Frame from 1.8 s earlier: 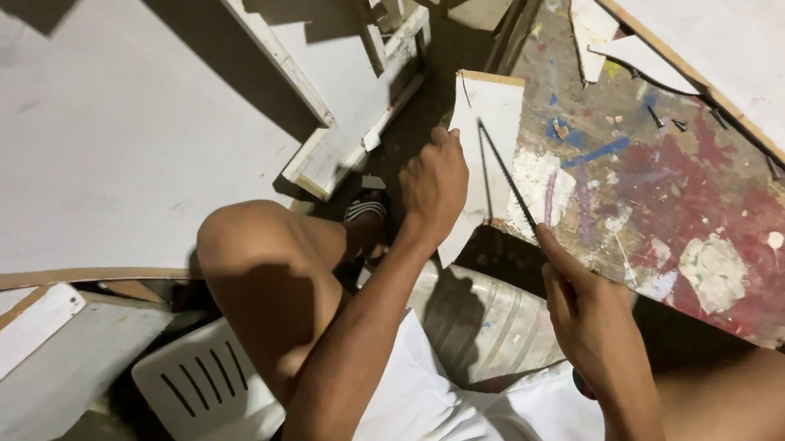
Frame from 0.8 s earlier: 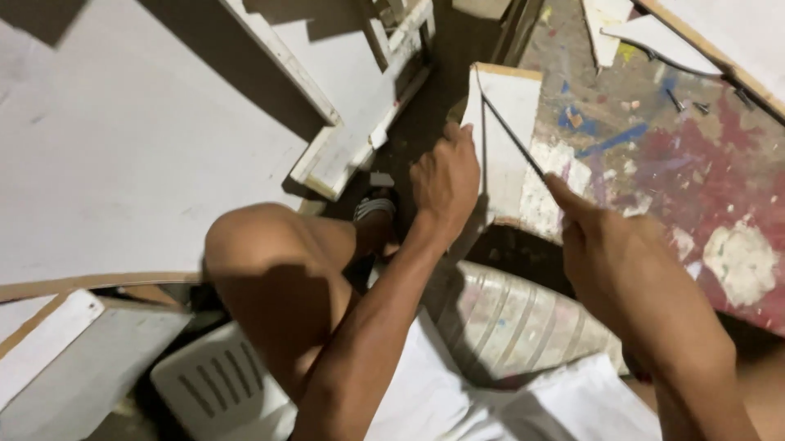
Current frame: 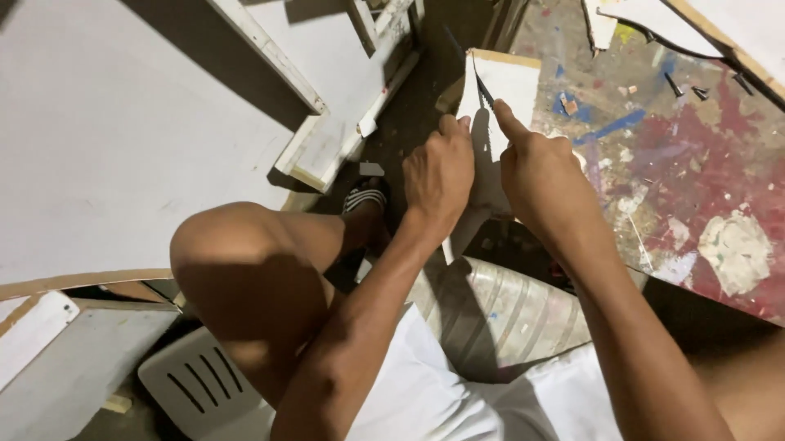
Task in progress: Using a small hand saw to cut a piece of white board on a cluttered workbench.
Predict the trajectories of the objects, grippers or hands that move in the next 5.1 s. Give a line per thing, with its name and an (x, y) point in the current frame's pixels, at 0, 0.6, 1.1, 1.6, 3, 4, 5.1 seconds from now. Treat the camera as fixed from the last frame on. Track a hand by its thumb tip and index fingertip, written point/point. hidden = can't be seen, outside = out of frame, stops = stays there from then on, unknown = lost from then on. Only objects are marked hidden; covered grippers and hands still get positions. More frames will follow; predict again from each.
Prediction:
small hand saw with red and black handle: (491, 102) (474, 99) (494, 82) (467, 91) (505, 119) (600, 143) (530, 174)
small white board piece with wooden edge: (493, 137) (494, 146) (506, 145) (498, 152) (507, 144) (504, 149) (480, 126)
left hand: (469, 123)/(456, 141) (447, 134)/(444, 141) (474, 109)/(461, 132) (449, 73)/(452, 94) (477, 63)/(469, 86) (442, 69)/(420, 56) (468, 115)/(447, 128)
right hand: (521, 154)/(499, 111) (471, 128)/(476, 93) (498, 141)/(496, 88) (483, 157)/(470, 94) (514, 134)/(507, 100) (608, 171)/(600, 106) (553, 230)/(539, 173)

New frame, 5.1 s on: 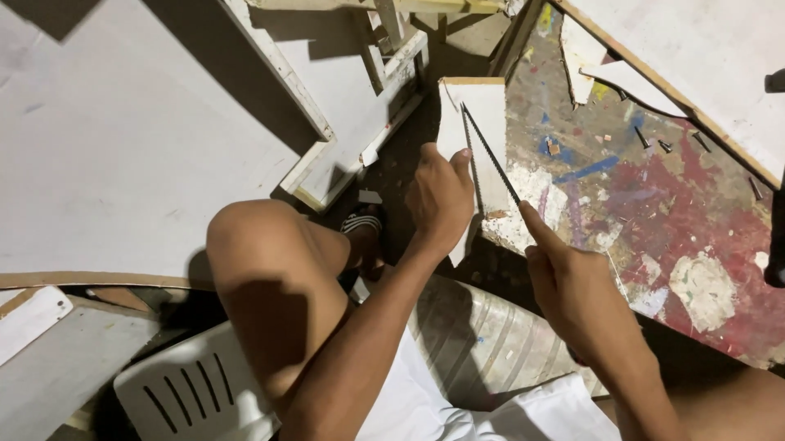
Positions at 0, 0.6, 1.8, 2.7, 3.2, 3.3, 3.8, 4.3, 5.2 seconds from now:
small hand saw with red and black handle: (518, 202) (529, 184) (486, 129) (510, 124) (527, 154) (518, 150) (529, 139) (517, 98) (460, 100)
small white board piece with wooden edge: (476, 157) (480, 155) (471, 147) (476, 144) (484, 137) (482, 136) (484, 127) (482, 120) (474, 113)
left hand: (465, 150)/(446, 161) (465, 151)/(448, 154) (450, 153)/(443, 164) (451, 150)/(443, 162) (453, 143)/(445, 151) (453, 142)/(441, 151) (489, 148)/(436, 130) (495, 148)/(441, 127) (490, 155)/(437, 132)
right hand: (536, 252)/(525, 202) (558, 231)/(537, 190) (514, 169)/(487, 146) (506, 134)/(484, 109) (550, 200)/(525, 142) (548, 198)/(519, 138) (569, 191)/(538, 129) (561, 120)/(515, 90) (492, 127)/(466, 104)

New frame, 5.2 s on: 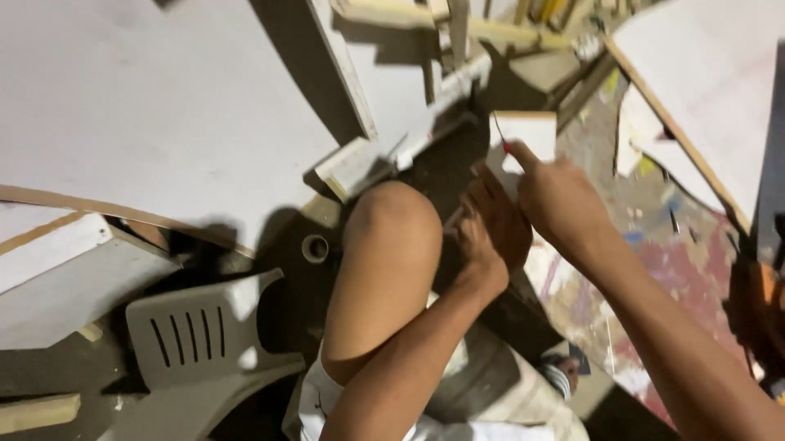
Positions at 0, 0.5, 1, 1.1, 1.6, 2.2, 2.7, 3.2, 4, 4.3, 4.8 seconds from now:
small hand saw with red and black handle: (507, 148) (520, 143) (644, 173) (617, 216) (610, 282) (625, 243) (610, 265) (596, 194) (515, 149) (533, 131) (567, 250)
small white board piece with wooden edge: (515, 172) (521, 168) (525, 185) (524, 176) (520, 177) (520, 173) (519, 173) (521, 173) (524, 171) (528, 169) (533, 172)
left hand: (521, 206)/(476, 171) (531, 205)/(484, 168) (525, 200)/(481, 165) (523, 202)/(482, 169) (521, 189)/(478, 161) (522, 191)/(476, 163) (523, 193)/(475, 161) (524, 190)/(478, 164) (509, 205)/(482, 161) (528, 189)/(488, 159) (529, 190)/(490, 158)
right hand: (530, 183)/(511, 153) (518, 178)/(515, 146) (646, 241)/(667, 171) (642, 283)/(653, 222) (632, 350)/(635, 300) (667, 314)/(648, 236) (643, 344)/(628, 272) (643, 234)/(617, 181) (536, 175)/(526, 153) (548, 137)/(541, 144) (575, 311)/(577, 249)

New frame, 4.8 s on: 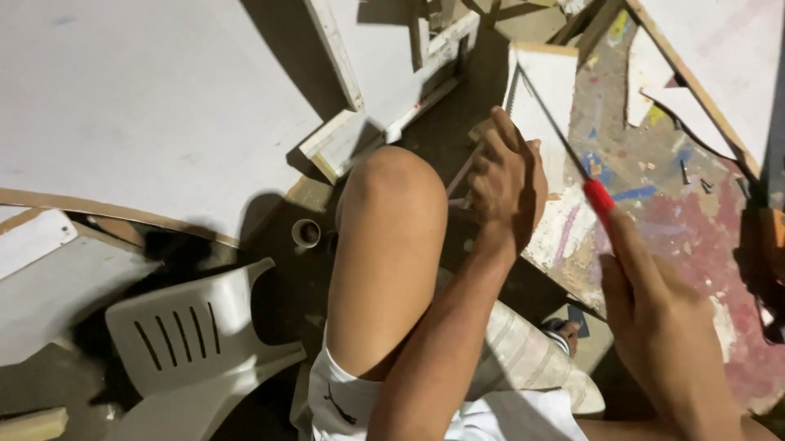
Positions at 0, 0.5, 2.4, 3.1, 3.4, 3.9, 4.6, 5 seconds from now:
small hand saw with red and black handle: (596, 196) (647, 234) (644, 115) (543, 87) (599, 77) (635, 149) (549, 96) (598, 105)
right hand: (608, 261)/(608, 193) (671, 303)/(678, 264) (641, 135)/(610, 102) (556, 91)/(551, 81) (624, 87)/(616, 63) (670, 202)/(672, 151) (570, 117)/(561, 97) (625, 121)/(600, 106)

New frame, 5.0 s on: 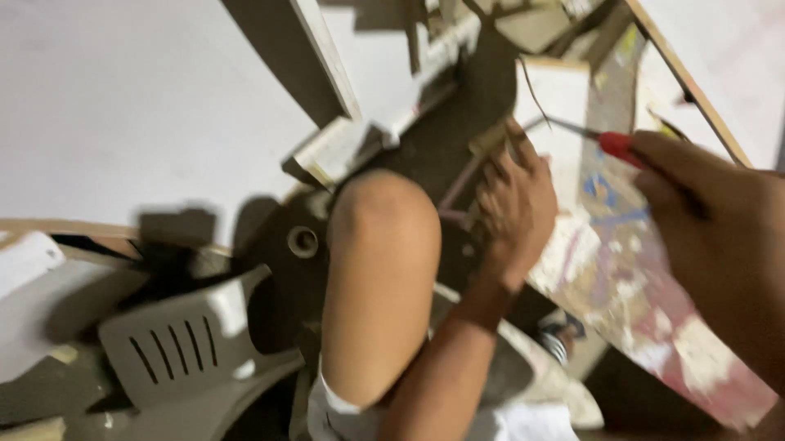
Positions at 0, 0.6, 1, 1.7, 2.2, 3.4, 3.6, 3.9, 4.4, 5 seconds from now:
small hand saw with red and black handle: (613, 145) (669, 206) (667, 198) (654, 174) (660, 163) (604, 176) (630, 195) (613, 190) (622, 213) (566, 118)
small white board piece with wooden edge: (553, 138) (552, 138) (550, 132) (533, 127) (532, 125) (549, 116) (562, 125) (546, 119) (550, 122) (545, 111)
left hand: (545, 151)/(509, 120) (529, 152)/(501, 129) (526, 148)/(490, 126) (513, 158)/(490, 129) (514, 145)/(481, 129) (533, 139)/(508, 127) (538, 141)/(519, 140) (525, 136)/(507, 138) stops
right hand: (643, 165)/(615, 145) (708, 261)/(709, 198) (705, 264)/(691, 192) (706, 226)/(701, 166) (714, 211)/(691, 156) (621, 241)/(612, 172) (646, 258)/(639, 192) (628, 265)/(629, 203) (643, 291)/(644, 229) (600, 159)/(576, 117)

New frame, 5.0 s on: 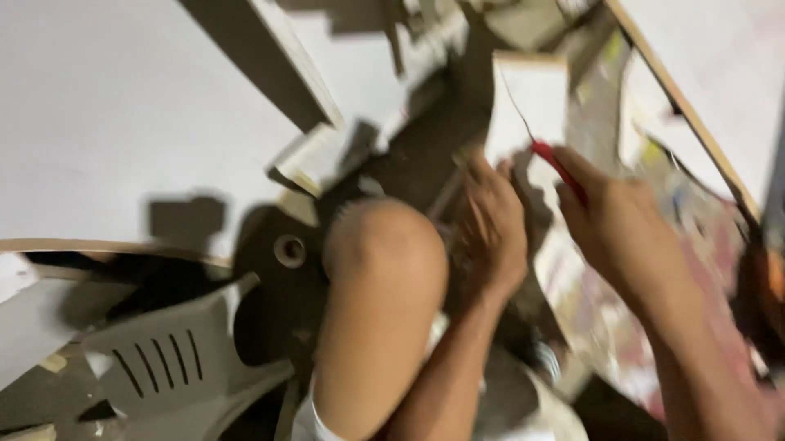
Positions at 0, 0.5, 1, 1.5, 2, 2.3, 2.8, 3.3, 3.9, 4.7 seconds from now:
small hand saw with red and black handle: (543, 152) (531, 153) (555, 163) (549, 310) (533, 315) (519, 324) (520, 357) (537, 391) (508, 403) hidden
small white board piece with wooden edge: (527, 137) (518, 139) (536, 145) (532, 288) (518, 296) (505, 301) (510, 363) (521, 388) (523, 350) (652, 349)
left hand: (512, 163)/(493, 166) (495, 161)/(476, 158) (515, 158)/(496, 154) (623, 166)/(594, 159) (640, 249)/(561, 223) (604, 249)/(539, 235) (574, 348)/(506, 316) (560, 367)/(536, 348) (546, 321)/(523, 291) (504, 353)/(496, 331)
right hand: (577, 196)/(555, 150) (542, 200)/(533, 146) (550, 231)/(546, 187) (544, 368)/(561, 343) (525, 372)/(553, 333) (507, 363)/(534, 335) (501, 378)/(549, 360) (543, 407)/(571, 416) (501, 428)/outside unknown

